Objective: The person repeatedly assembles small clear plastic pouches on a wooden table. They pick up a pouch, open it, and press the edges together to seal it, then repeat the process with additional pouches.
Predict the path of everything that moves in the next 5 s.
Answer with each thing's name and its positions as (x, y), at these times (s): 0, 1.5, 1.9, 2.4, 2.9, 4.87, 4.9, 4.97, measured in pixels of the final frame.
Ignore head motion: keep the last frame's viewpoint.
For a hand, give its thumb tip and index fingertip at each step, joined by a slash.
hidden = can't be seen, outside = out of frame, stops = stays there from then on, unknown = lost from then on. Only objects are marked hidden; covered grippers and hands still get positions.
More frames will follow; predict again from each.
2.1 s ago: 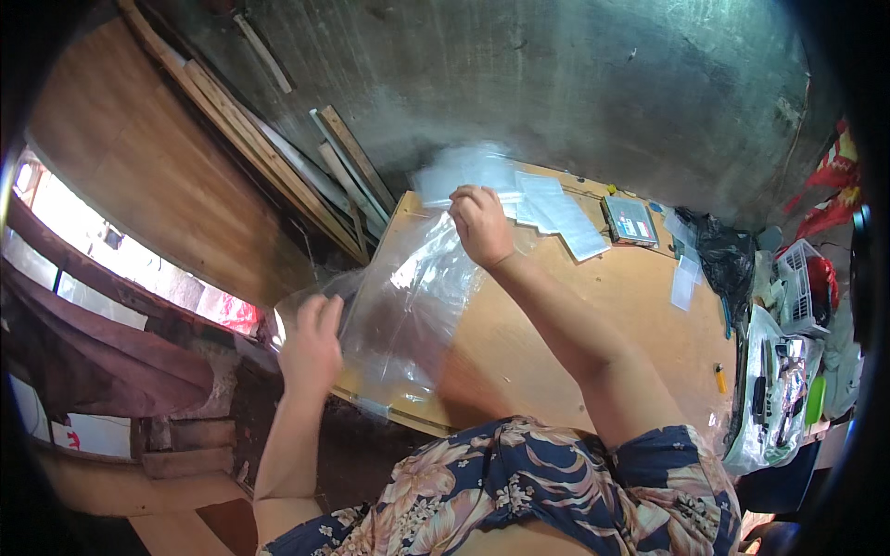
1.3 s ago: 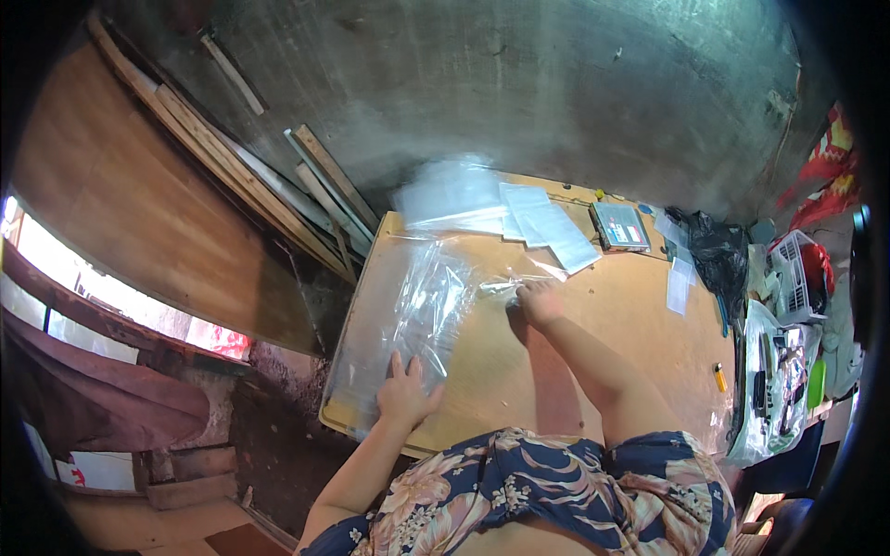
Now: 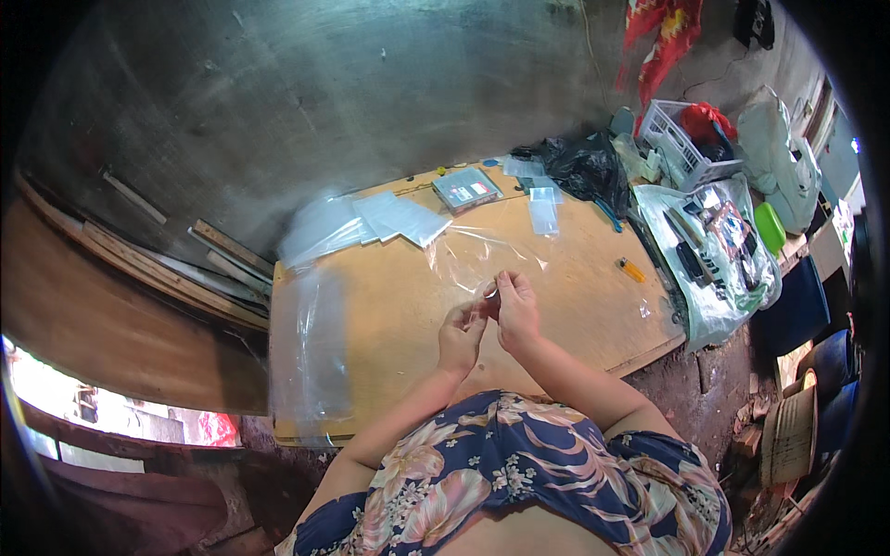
large clear plastic sheet: (487, 264) (476, 324) (477, 336) (467, 332) stops
small clear plastic pouch: hidden hidden hidden (541, 232) (540, 287) (544, 307) stops
left hand: (480, 308)/(481, 301) (479, 366)/(465, 331) (447, 374)/(439, 321) (427, 379)/(425, 322) (532, 290)/(524, 281) (534, 329)/(533, 305) stops
right hand: (502, 272)/(496, 277) (508, 332)/(507, 311) (518, 285)/(523, 264) (540, 252)/(544, 253) (556, 268)/(547, 280) (661, 325)/(671, 320) (668, 328)/(678, 323) (668, 329)/(678, 326)

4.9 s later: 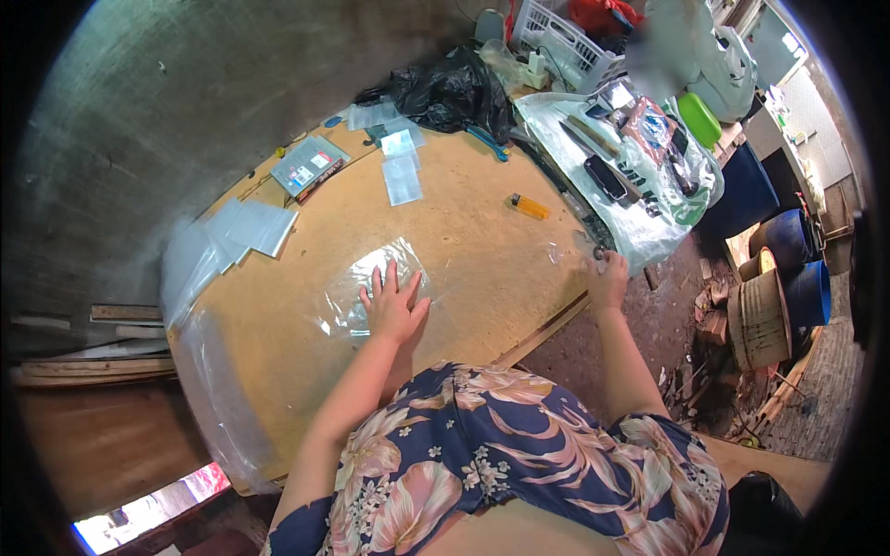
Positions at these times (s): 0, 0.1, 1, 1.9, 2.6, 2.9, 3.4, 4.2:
small black hand tool: (599, 254) (599, 253) (432, 278) (488, 261) (511, 272) (516, 269) stops
left hand: (426, 303)/(417, 275) (426, 303)/(417, 275) (431, 300)/(421, 269) (432, 305)/(427, 274) (334, 396)/(315, 367) (323, 402)/(306, 375) (302, 408)/(293, 382) (289, 400)/(283, 371)
right hand: (592, 258)/(604, 251) (594, 258)/(605, 252) (436, 277)/(440, 274) (494, 262)/(497, 265) (514, 274)/(518, 278) (520, 270)/(523, 273) stops

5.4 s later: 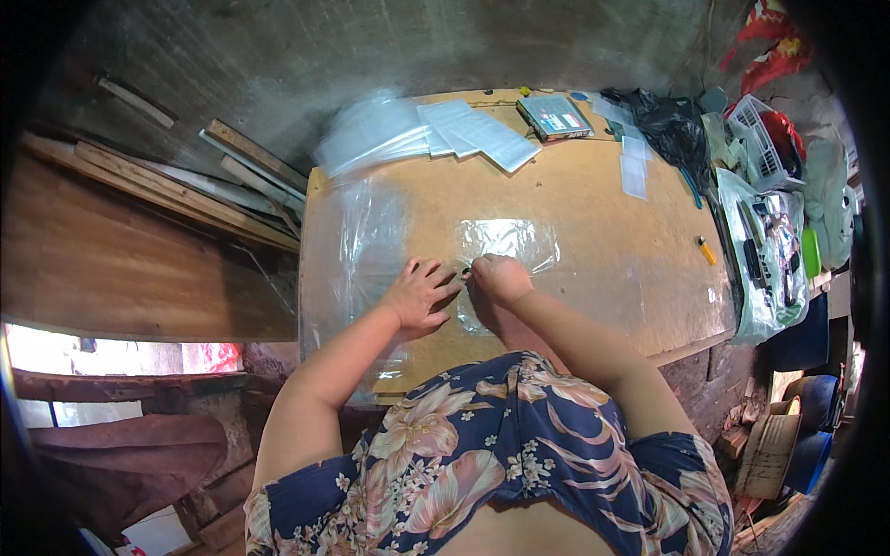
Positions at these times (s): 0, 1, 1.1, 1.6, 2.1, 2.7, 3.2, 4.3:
large clear plastic sheet: (508, 272) (508, 272) (508, 272) (508, 272) (508, 272) (514, 272) (415, 278) (389, 267)
small black hand tool: (467, 271) (606, 287) (633, 301) (733, 326) (722, 311) hidden hidden hidden
left hand: (445, 317)/(460, 285) (441, 317)/(459, 274) (440, 317)/(458, 274) (491, 348)/(500, 317) (499, 324)/(497, 319) (518, 304)/(513, 298) (369, 320)/(361, 311) (315, 304)/(290, 308)
right hand: (473, 274)/(481, 272) (613, 282)/(607, 285) (642, 298)/(635, 298) (737, 328)/(737, 329) (719, 319)/(719, 315) (575, 324)/(578, 290) (476, 245)/(476, 246) (429, 297)/(394, 269)

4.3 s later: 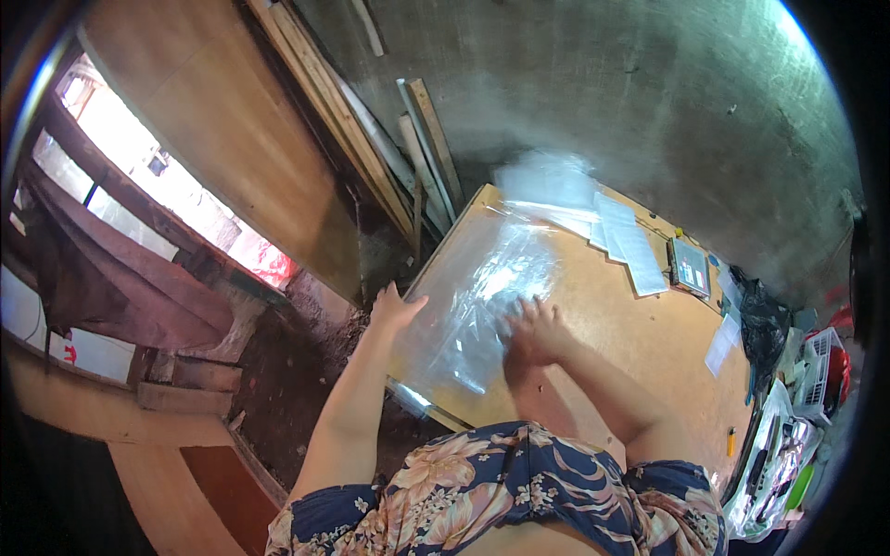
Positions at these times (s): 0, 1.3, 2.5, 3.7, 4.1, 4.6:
stack of large clear plastic sheets: (459, 303) (471, 327) (613, 228) (555, 188) stops
stack of long clear plastic pouches: (641, 260) (641, 260) hidden (641, 272) (595, 332) (655, 371)
left hand: (424, 295)/(396, 283) (423, 349)/(423, 338) (471, 335)/(457, 303) (476, 339)/(470, 307) (604, 348)/(579, 314) (645, 379)/(630, 343)
right hand: (520, 352)/(507, 312) (495, 375)/(484, 365) (635, 249)/(631, 237) (635, 316)/(636, 315) (597, 376)/(591, 370) (639, 419)/(635, 395)

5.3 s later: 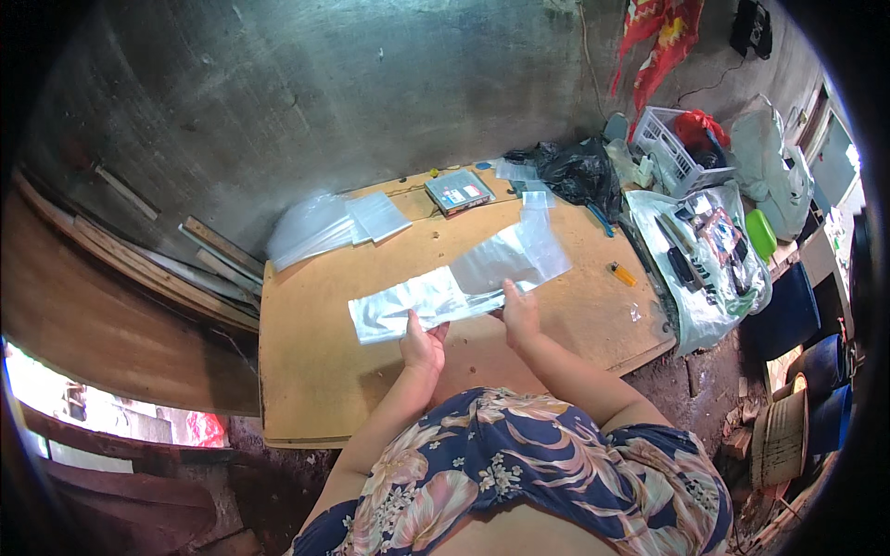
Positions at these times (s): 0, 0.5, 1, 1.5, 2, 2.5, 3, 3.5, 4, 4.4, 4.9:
stack of long clear plastic pouches: (459, 289) (455, 307) (460, 327) (336, 295) stops
long clear plastic pouch: hidden hidden (469, 334) (571, 212) (512, 229) (445, 273) (470, 334) (469, 334) (467, 328) stops
left hand: (409, 310)/(419, 301) (429, 324)/(447, 326) (433, 319)/(444, 314) (319, 305)/(331, 305) (477, 301)/(477, 309) (489, 306)/(463, 321) (441, 290)/(431, 304) (400, 309)/(394, 298) (447, 365)/(428, 333) (442, 372)/(423, 341) (440, 376)/(423, 347)
right hand: (500, 284)/(498, 282) (444, 347)/(439, 338) (459, 320)/(468, 318) (583, 231)/(587, 226) (514, 248)/(512, 242) (477, 289)/(476, 290) (515, 290)/(515, 292) (487, 363)/(495, 374) (486, 303)/(488, 281) (532, 213)/(555, 196) (523, 208)/(536, 194)

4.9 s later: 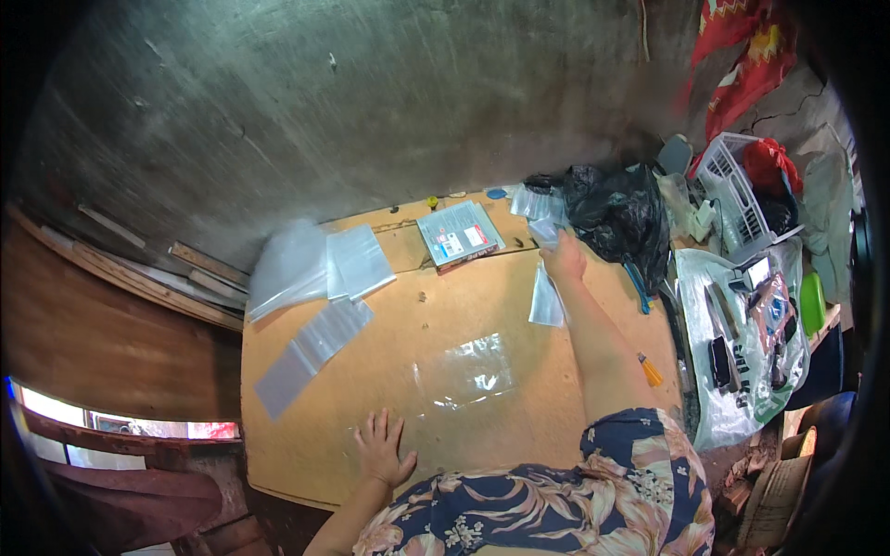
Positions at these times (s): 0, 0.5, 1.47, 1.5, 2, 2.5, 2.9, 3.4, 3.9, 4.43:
stack of small clear plastic pouches: (545, 232) (557, 280) (558, 294) stops
small clear plastic pouch: hidden hidden (513, 391) (502, 399) (506, 403) (520, 408) stops
left hand: (415, 454)/(400, 422) (412, 451)/(400, 419) (422, 438)/(400, 403) (426, 438)/(409, 399) (466, 437)/(462, 409) (463, 452)/(465, 419) (510, 421)/(515, 392) (512, 425)/(516, 394) stops
right hand: (542, 253)/(561, 233) (559, 308)/(572, 276) (548, 391)/(554, 384) (536, 402)/(543, 395) (525, 410)/(526, 410) (550, 387)/(556, 383) (554, 394)/(560, 390) (571, 402)/(587, 390) (675, 422)/(684, 424) (693, 418)/(693, 418)

